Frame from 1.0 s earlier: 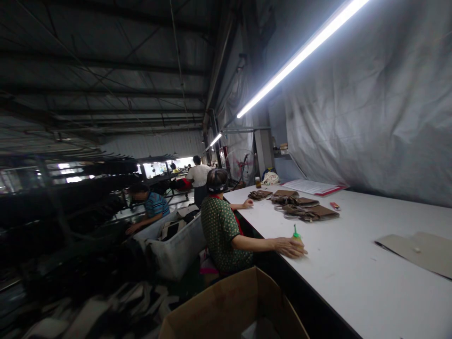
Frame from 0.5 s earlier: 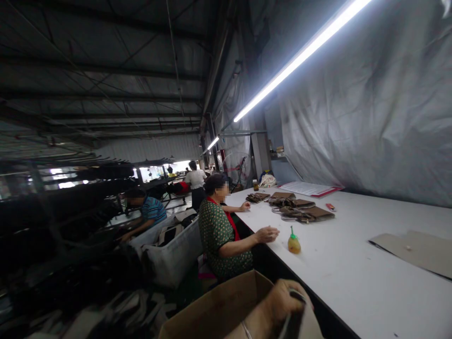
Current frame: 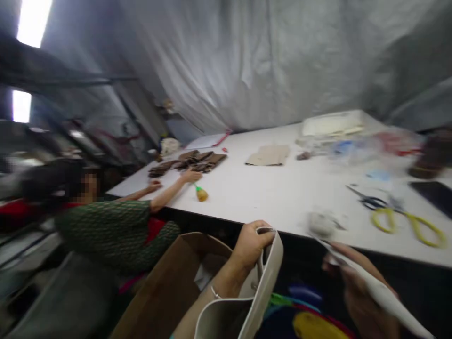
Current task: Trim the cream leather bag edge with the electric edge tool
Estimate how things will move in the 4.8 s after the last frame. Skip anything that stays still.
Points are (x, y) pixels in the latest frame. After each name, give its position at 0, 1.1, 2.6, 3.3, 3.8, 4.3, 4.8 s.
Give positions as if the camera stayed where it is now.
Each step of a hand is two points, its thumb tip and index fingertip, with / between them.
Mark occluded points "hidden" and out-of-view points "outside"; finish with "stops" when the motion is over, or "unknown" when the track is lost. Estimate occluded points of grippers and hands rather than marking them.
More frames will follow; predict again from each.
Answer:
cream leather bag: (247, 303) (297, 280) (296, 288) (289, 281) (282, 279) (283, 282) (281, 285)
white-wrapped edge tool: (374, 287) (365, 242) (361, 253) (364, 238) (358, 239) (347, 240) (342, 240)
left hand: (280, 239)/(274, 239) (313, 248)/(314, 253) (318, 257)/(315, 261) (305, 249)/(301, 252) stops
right hand: (337, 263)/(328, 248) (338, 229)/(338, 226) (329, 246)/(329, 254) (338, 223)/(337, 225) (334, 226)/(334, 226) (320, 236)/(320, 244) (315, 235)/(317, 243)

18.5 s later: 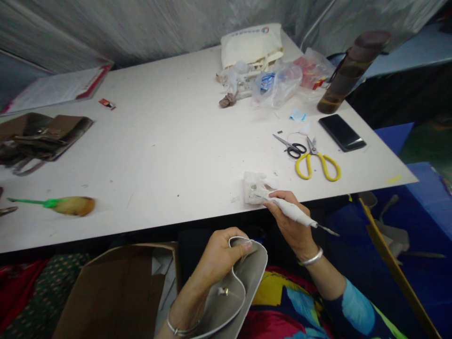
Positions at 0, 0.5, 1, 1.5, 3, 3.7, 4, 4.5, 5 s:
cream leather bag: (237, 292) (230, 307) (232, 313) (242, 296) (215, 312) (207, 325) (206, 328) (206, 331) (206, 332)
white-wrapped edge tool: (294, 213) (303, 223) (300, 229) (299, 234) (291, 214) (273, 227) (271, 227) (263, 224) (292, 275)
left hand: (252, 246)/(250, 246) (255, 250)/(254, 250) (259, 252)/(257, 251) (261, 252)/(258, 254) (235, 245)/(231, 245) (231, 253)/(229, 246) stops
right hand: (266, 202)/(269, 198) (273, 224)/(273, 229) (271, 231)/(272, 237) (269, 235)/(271, 243) (266, 205)/(268, 202) (241, 235)/(246, 238) (239, 237)/(244, 240) (237, 235)/(241, 236) (251, 260)/(248, 252)

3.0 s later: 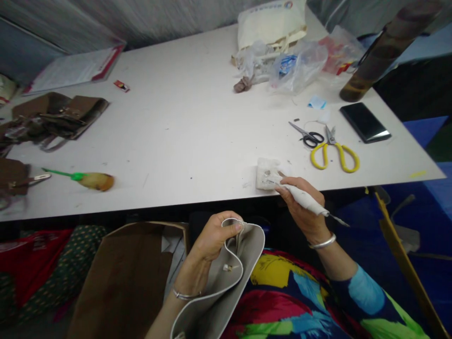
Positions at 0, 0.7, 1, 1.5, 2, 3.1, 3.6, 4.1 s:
cream leather bag: (226, 281) (219, 291) (218, 293) (218, 295) (218, 297) (223, 309) (214, 311) (206, 298)
white-wrapped edge tool: (305, 200) (286, 210) (284, 210) (276, 207) (304, 254) (270, 251) (263, 250) (256, 255)
left hand: (247, 225)/(241, 226) (243, 231)/(240, 227) (242, 232)/(240, 226) (242, 229)/(238, 226) (242, 230)/(238, 228) (243, 242)/(240, 233) (224, 237)/(223, 224) outside
right hand: (279, 190)/(281, 187) (254, 216)/(258, 219) (252, 217)/(256, 220) (249, 215)/(253, 218) (263, 238)/(260, 231) (245, 248)/(250, 235) (248, 242)/(249, 238) (243, 246)/(244, 243)

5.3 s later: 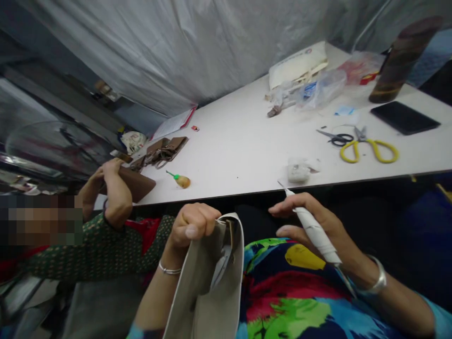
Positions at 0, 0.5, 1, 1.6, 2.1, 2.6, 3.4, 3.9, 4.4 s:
cream leather bag: (210, 281) (255, 269) (260, 262) (259, 259) (261, 259) (265, 254) (286, 222) (284, 218) (282, 225)
white-wrapped edge tool: (316, 235) (289, 234) (288, 231) (293, 230) (298, 222) (302, 217) (342, 173) (335, 178) (334, 175)
left hand: (190, 233)/(192, 240) (255, 224)/(242, 235) (261, 214)/(245, 226) (260, 209)/(246, 225) (274, 219)/(274, 198) (277, 208)/(275, 207) (291, 193)/(286, 201) (291, 191)/(287, 200) (292, 196)/(289, 201)
right hand: (277, 232)/(281, 213) (271, 225)/(267, 215) (279, 218)/(270, 214) (271, 218)/(271, 217) (279, 213)/(279, 206) (280, 207)/(283, 202) (314, 169)/(316, 169) (308, 174)/(310, 172) (308, 176)/(307, 182)

